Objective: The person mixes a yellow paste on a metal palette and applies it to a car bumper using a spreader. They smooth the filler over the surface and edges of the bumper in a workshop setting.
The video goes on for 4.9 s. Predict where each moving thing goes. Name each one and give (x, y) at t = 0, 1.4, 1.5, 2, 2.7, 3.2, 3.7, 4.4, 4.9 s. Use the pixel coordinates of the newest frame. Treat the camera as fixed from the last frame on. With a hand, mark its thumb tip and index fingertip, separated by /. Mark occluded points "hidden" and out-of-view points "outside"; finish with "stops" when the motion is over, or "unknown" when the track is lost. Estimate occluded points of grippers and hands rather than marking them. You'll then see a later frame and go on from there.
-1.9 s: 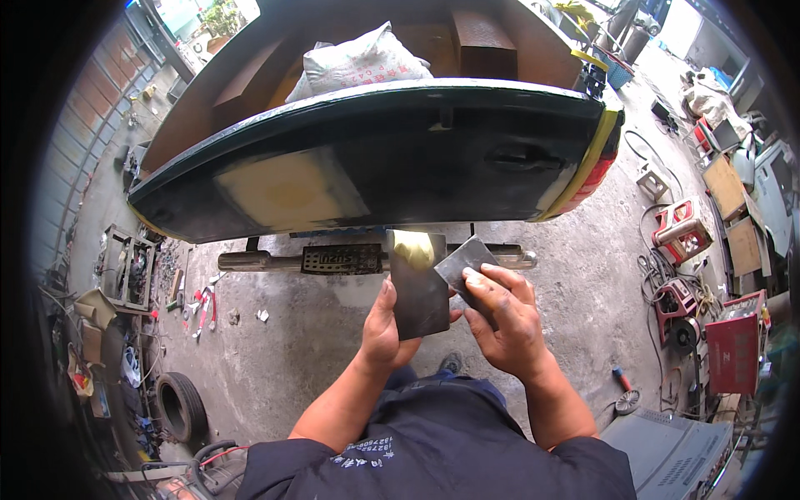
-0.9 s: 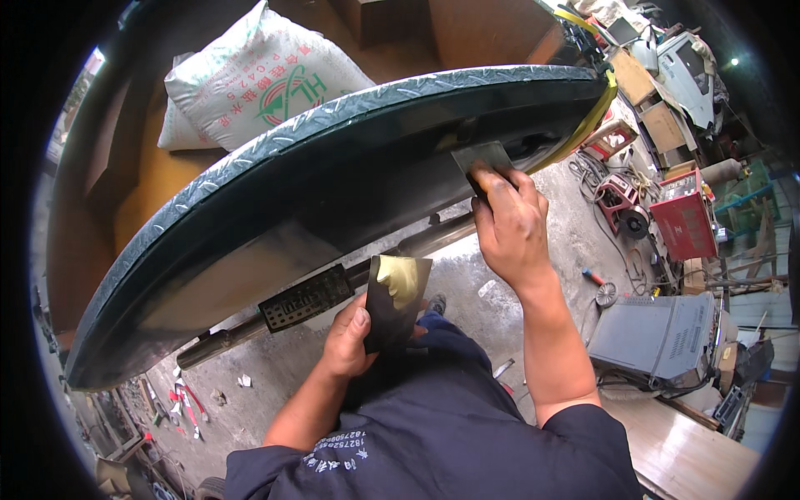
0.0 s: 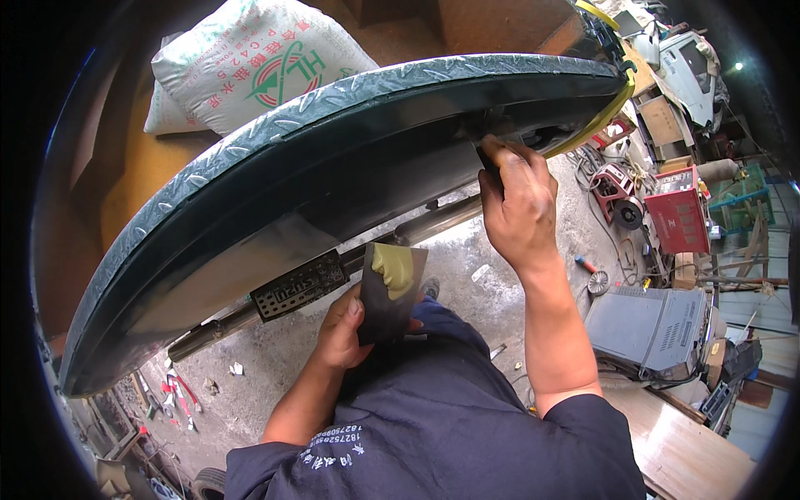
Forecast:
metal palette with yellow filler: (390, 290) (399, 289) (398, 290) (394, 291) (396, 290) (398, 286) (406, 312) (393, 303) (384, 296)
metal spreader blade: (492, 147) (489, 155) (494, 160) (486, 152) (487, 146) (481, 163) (451, 285) (516, 153) (484, 150)
left hand: (350, 300)/(398, 271) (359, 301)/(401, 267) (359, 303)/(401, 269) (354, 301)/(403, 276) (358, 303)/(400, 270) (356, 295)/(408, 268) (357, 284)/(425, 292) unknown
right hand: (489, 176)/(485, 146) (492, 192)/(480, 161) (496, 191)/(486, 162) (485, 181)/(472, 152) (482, 179)/(474, 149) (482, 195)/(469, 168) (495, 350)/(479, 319) (498, 181)/(505, 150) (466, 179)/(469, 147)

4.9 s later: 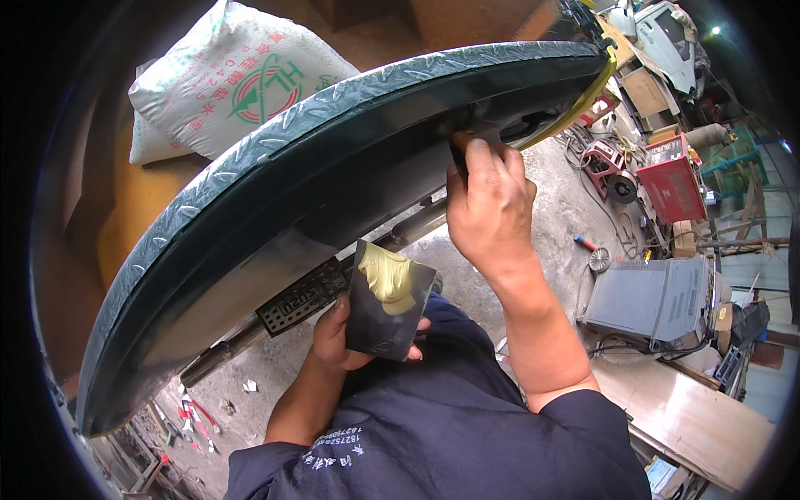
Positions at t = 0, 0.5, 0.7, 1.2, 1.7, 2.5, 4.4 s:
metal palette with yellow filler: (389, 300) (385, 299) (384, 302) (400, 284) (405, 335) (204, 440) (141, 447)
metal spreader blade: (472, 144) (456, 164) (466, 192) (505, 247) (447, 318) (232, 450) (127, 414)
left hand: (334, 296)/(398, 272) (327, 292)/(392, 271) (324, 290)/(394, 271) (342, 282)/(408, 252) (373, 363)/(398, 306) (217, 458)/(188, 428) (148, 460)/(136, 443)
right hand: (458, 174)/(457, 142) (447, 203)/(442, 169) (464, 227)/(466, 186) (501, 288)/(500, 265) (464, 354)/(452, 352) (267, 479)/(250, 473) (141, 427)/(130, 420)

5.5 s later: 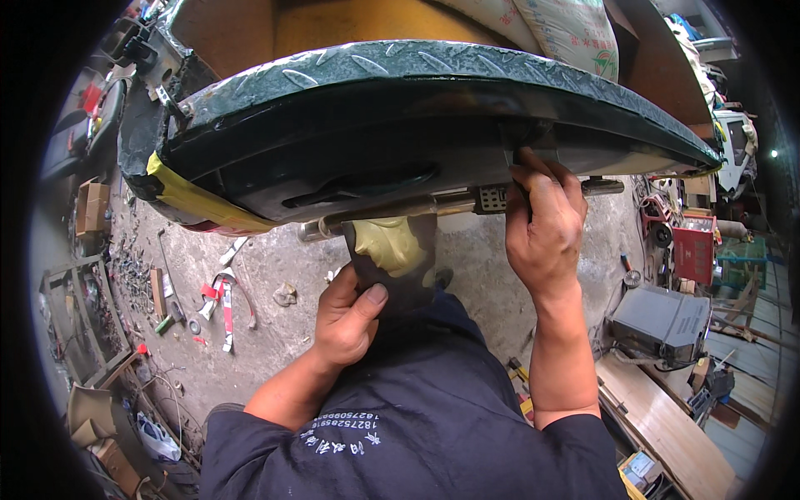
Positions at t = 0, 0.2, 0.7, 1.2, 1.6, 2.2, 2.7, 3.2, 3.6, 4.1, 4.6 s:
metal palette with yellow filler: (392, 264) (392, 261) (394, 261) (382, 241) (375, 248) (386, 249) (421, 236) (480, 221) (450, 213) (434, 211) (408, 238)
metal spreader blade: (530, 162) (526, 171) (528, 174) (452, 266) (482, 179) (505, 163) (549, 201) (547, 237) (528, 243) (482, 247) (546, 167)
left hand: (377, 293)/(384, 252) (378, 291)/(384, 251) (377, 293)/(385, 252) (359, 289)/(356, 215) (352, 291)/(349, 226) (368, 290)/(361, 230) (402, 287)/(406, 220) (460, 277)/(478, 230) (439, 270)/(437, 216) (426, 290)/(427, 214) (396, 305)/(397, 238)
right hand: (519, 192)/(514, 172) (520, 207)/(514, 187) (514, 208)/(507, 184) (466, 313)/(468, 296) (478, 228)/(472, 218) (513, 208)/(507, 198) (553, 258)/(560, 246) (540, 281)/(550, 262) (528, 288)/(529, 273) (492, 296)/(487, 278) (537, 210)/(534, 183)

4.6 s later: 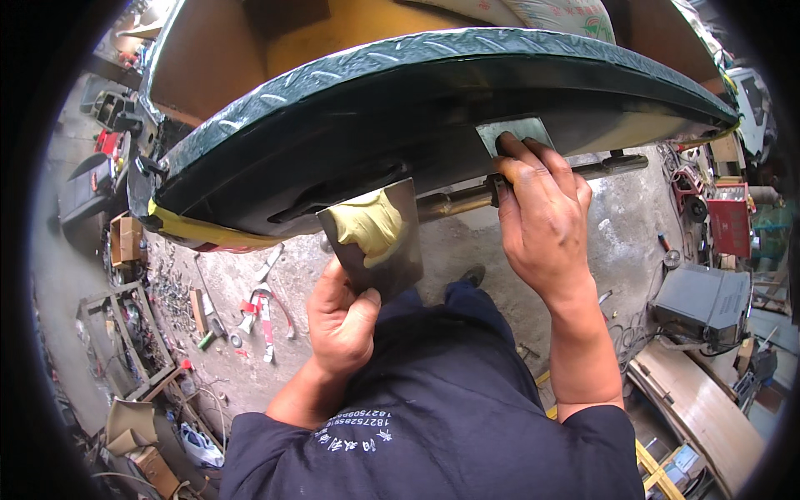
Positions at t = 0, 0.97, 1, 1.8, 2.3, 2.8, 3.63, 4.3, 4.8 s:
metal palette with yellow filler: (375, 239) (378, 251) (378, 251) (373, 250) (373, 246) (347, 250) (372, 271) (328, 277) (377, 307)
metal spreader blade: (514, 145) (494, 150) (494, 149) (485, 150) (433, 239) (489, 220) (488, 173) (447, 207) (484, 289)
left hand: (375, 304)/(357, 240) (369, 304)/(369, 245) (369, 305)/(369, 245) (365, 304)/(363, 243) (357, 297)/(353, 223) (335, 314)/(322, 231) (369, 330)/(362, 243) (332, 327)/(316, 249) (376, 351)/(356, 279)
right hand: (514, 193)/(501, 164) (496, 193)/(483, 173) (495, 191)/(482, 172) (482, 186)/(474, 173) (458, 296)/(457, 281) (483, 263)/(485, 244) (471, 213)/(485, 183) (439, 264)/(449, 225) (495, 318)/(490, 292)

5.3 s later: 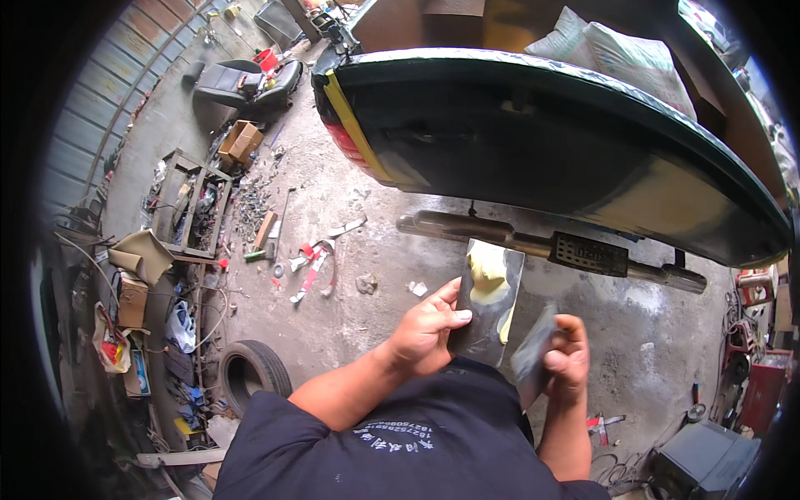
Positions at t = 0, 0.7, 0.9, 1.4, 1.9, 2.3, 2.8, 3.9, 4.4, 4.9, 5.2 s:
metal palette with yellow filler: (488, 300) (420, 290) (465, 332) (538, 397) (653, 407) (690, 361) (742, 261) hidden hidden hidden hidden
metal spreader blade: (535, 347) (477, 360) (478, 372) (585, 443) (690, 439) (702, 383) (720, 348) (751, 276) (757, 262) stops
left hand: (471, 315)/(489, 274) (411, 336)/(395, 279) (431, 362)/(452, 321) (523, 389)/(557, 370) (639, 414)/(662, 386) (677, 370)/(693, 347) (738, 262)/(745, 242) unknown
right hand: (548, 356)/(556, 314) (486, 368)/(517, 332) (491, 377)/(528, 345) (582, 471)/(600, 473) (667, 451)/(690, 441) (684, 401)/(695, 390) (722, 354)/(723, 344) (749, 277)/(753, 272) (751, 266)/(758, 262) stops

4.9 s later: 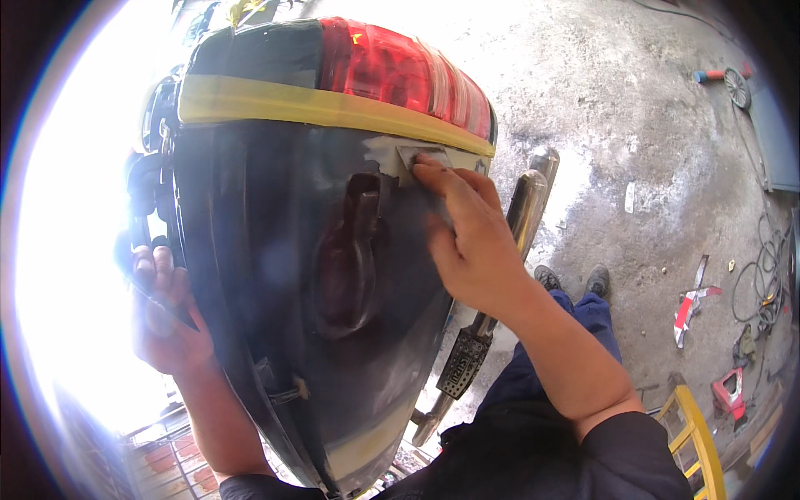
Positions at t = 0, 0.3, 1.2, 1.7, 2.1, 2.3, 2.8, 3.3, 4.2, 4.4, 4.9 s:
metal spreader blade: (424, 165) (418, 210) (412, 185) (398, 172) (391, 151) (389, 165) (379, 165) (372, 170) (378, 188) (398, 158) (426, 176)
right hand: (441, 223)/(424, 173) (442, 261)/(418, 215) (426, 252)/(403, 199) (418, 242)/(393, 182) (408, 226)/(387, 162) (397, 244)/(381, 179) (392, 241)/(369, 185) (382, 245)/(364, 185) (394, 257)/(375, 202) (413, 231)/(394, 174) (438, 230)/(425, 176)

